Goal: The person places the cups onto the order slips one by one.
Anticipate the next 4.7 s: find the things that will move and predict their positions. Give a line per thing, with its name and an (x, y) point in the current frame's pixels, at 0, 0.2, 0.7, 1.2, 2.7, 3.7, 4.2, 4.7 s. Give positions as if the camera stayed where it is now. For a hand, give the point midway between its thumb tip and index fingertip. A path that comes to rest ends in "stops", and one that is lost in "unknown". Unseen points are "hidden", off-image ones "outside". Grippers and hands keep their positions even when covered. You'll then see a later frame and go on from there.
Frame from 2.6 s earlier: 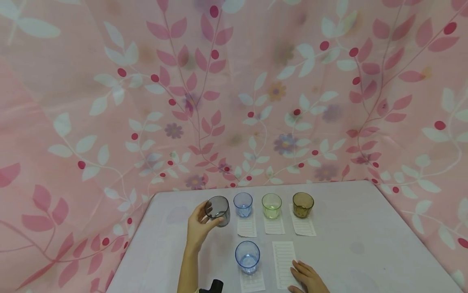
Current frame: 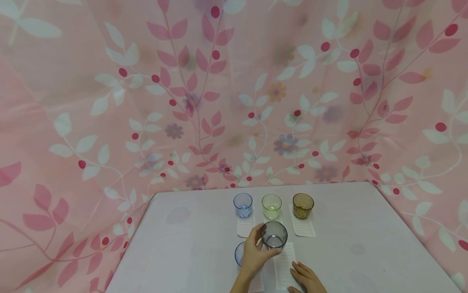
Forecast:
smoky gray glass cup: (274, 236) (277, 239) (280, 246) (281, 251) (284, 253) (285, 253) (286, 253) hidden
left hand: (271, 236) (274, 239) (279, 245) (279, 251) (282, 255) stops

